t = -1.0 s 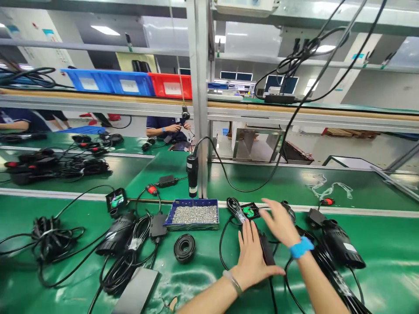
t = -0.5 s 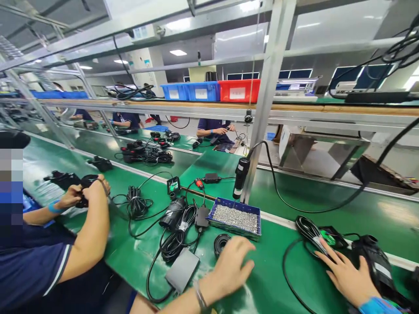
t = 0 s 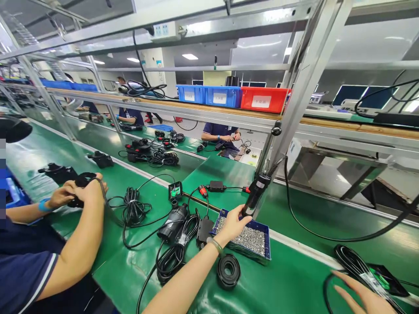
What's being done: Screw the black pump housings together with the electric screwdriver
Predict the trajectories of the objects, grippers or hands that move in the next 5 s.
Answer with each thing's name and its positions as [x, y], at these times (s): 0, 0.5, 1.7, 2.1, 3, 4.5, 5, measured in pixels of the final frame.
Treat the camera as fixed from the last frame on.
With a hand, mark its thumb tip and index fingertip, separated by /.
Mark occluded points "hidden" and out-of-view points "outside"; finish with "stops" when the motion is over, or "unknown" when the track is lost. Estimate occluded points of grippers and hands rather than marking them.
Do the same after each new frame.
black electric screwdriver: [255, 195] [266, 228] [265, 271] [261, 258] [265, 198] [250, 190] [250, 190]
black pump housing: [174, 223] [174, 223] [174, 223] [174, 223] [178, 221] [162, 294] [179, 292]
left hand: [250, 218]/[250, 207] [266, 270]/[260, 258] outside [262, 291]/[251, 293] [178, 234]/[170, 213] [156, 292]/[167, 257] [177, 287]/[182, 260]
right hand: [325, 275]/[316, 261] [269, 213]/[262, 208] [295, 251]/[262, 263] [281, 243]/[256, 251] [259, 210]/[272, 199] unknown

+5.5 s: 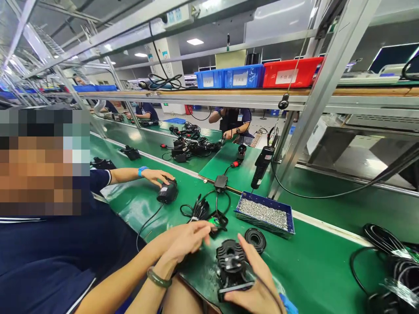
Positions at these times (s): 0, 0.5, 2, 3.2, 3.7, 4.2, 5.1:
black pump housing: [232, 264] [264, 232] [257, 242] [262, 234] [261, 235] [263, 236] [259, 238]
black case with green circuit board: [217, 222] hidden hidden hidden hidden [226, 225] [226, 225]
left hand: [206, 219]/[207, 218] [232, 239]/[241, 230] [249, 205]/[251, 208] [256, 228]/[255, 232] [257, 230]/[252, 219] [260, 240]/[257, 216] [253, 213]/[250, 214]
right hand: [227, 296]/[236, 238] [257, 235]/[272, 215] [266, 220]/[269, 220] [282, 240]/[284, 242] [279, 244]/[270, 239] [279, 239]/[273, 240] [268, 217]/[272, 221]

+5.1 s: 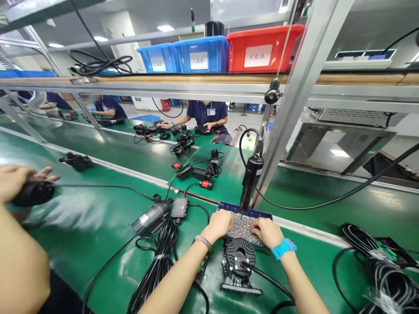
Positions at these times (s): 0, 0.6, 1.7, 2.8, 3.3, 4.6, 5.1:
black electric screwdriver: [251, 181] [251, 181] [251, 181] [299, 211] [343, 245] hidden [250, 261]
left hand: [233, 226]/[230, 227] [231, 225]/[231, 224] [236, 237]/[235, 239] [253, 305]/[241, 249] [250, 297]/[241, 247] [253, 304]/[243, 250] [256, 304]/[245, 249]
right hand: [250, 229]/[254, 232] [248, 241]/[249, 244] [253, 255]/[246, 242] [279, 201]/[282, 192] [309, 224]/[296, 196] [279, 249]/[273, 235] unknown

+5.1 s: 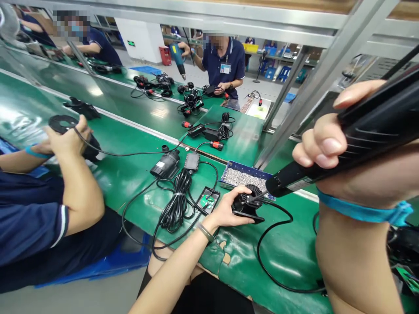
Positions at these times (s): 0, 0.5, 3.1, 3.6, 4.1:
black electric screwdriver: [318, 146] [283, 146] hidden hidden hidden
black pump housing: [247, 203] [249, 207] [257, 208] [256, 207] [254, 197]
left hand: [256, 225]/[251, 193] [258, 227]/[254, 194] [260, 222]/[260, 198] [259, 220]/[259, 197] [262, 204]/[254, 185]

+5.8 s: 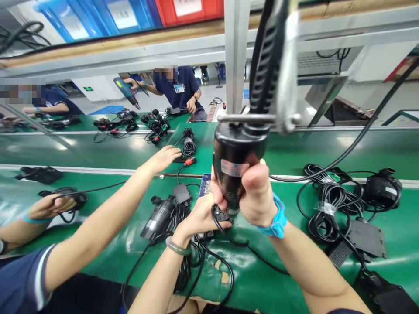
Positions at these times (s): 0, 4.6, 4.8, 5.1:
black electric screwdriver: [237, 166] [223, 151] stops
black pump housing: [213, 220] [232, 281] [237, 269] [247, 237]
left hand: [232, 223]/[223, 211] [209, 258]/[216, 228] [210, 273]/[215, 230] [227, 243]/[220, 220]

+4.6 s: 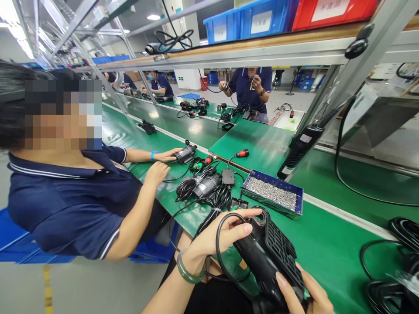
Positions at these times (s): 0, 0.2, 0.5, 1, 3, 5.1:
black pump housing: hidden [274, 257] [332, 252] [400, 266] hidden outside
bundled black cable: [216, 209] [216, 209] [216, 209] [216, 209] [196, 207] hidden
black pump housing: [206, 187] [206, 187] [206, 187] [206, 187] hidden [229, 210]
left hand: [255, 227]/[261, 212] [254, 237]/[259, 213] [267, 230]/[261, 211] [272, 277]/[289, 268] [197, 219]/[198, 199] [229, 203]/[225, 190]

